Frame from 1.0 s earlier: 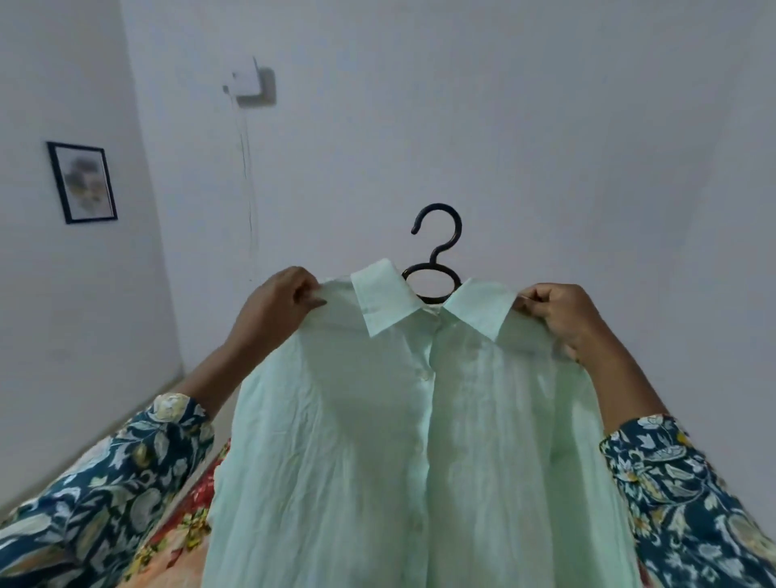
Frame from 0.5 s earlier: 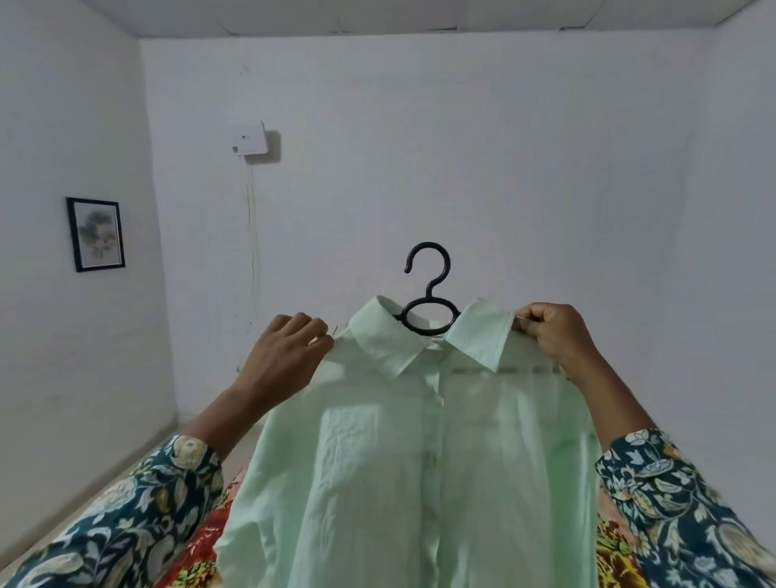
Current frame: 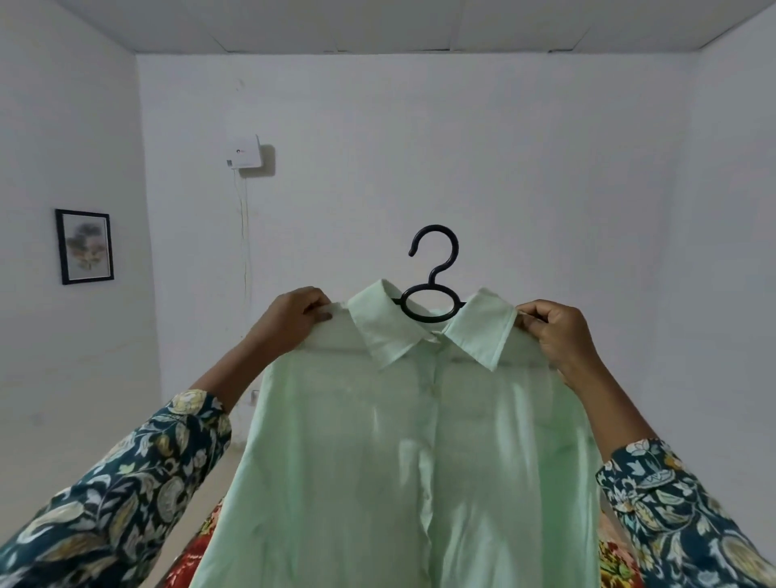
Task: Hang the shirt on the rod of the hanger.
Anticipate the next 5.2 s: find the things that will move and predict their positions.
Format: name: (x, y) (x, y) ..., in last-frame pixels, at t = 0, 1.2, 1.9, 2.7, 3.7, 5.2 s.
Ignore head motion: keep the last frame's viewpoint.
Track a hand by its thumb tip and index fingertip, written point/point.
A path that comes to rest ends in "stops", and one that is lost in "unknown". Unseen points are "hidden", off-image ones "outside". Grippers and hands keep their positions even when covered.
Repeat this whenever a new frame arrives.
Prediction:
mint green shirt: (418, 455) (398, 444) (421, 454) (408, 469) (390, 463) hidden
black plastic hanger: (429, 297) (411, 298) (421, 303) (423, 308) (397, 292) hidden
left hand: (325, 312)/(327, 314) (330, 307)/(360, 295) (333, 311)/(352, 310) (328, 309)/(339, 317) (306, 308)/(311, 311) unknown
right hand: (514, 315)/(508, 315) (517, 338)/(511, 328) (518, 332)/(515, 323) (490, 332)/(482, 304) (494, 323)/(482, 314) unknown

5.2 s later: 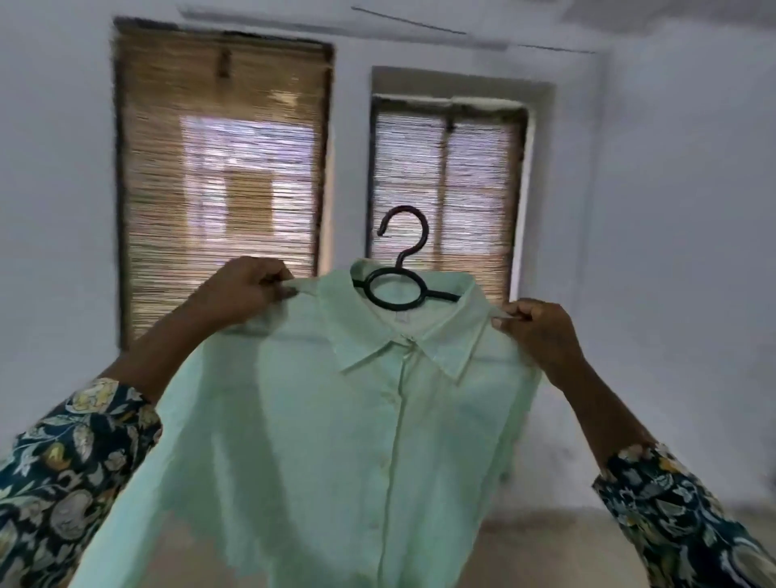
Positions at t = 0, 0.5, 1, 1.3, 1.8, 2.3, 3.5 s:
mint green shirt: (352, 443) (714, 420) outside outside outside outside outside
black plastic hanger: (395, 281) (750, 295) outside outside outside outside outside
left hand: (297, 288)/(293, 296) (639, 297)/(653, 302) outside outside outside outside outside
right hand: (490, 320)/(491, 315) outside outside outside outside outside unknown

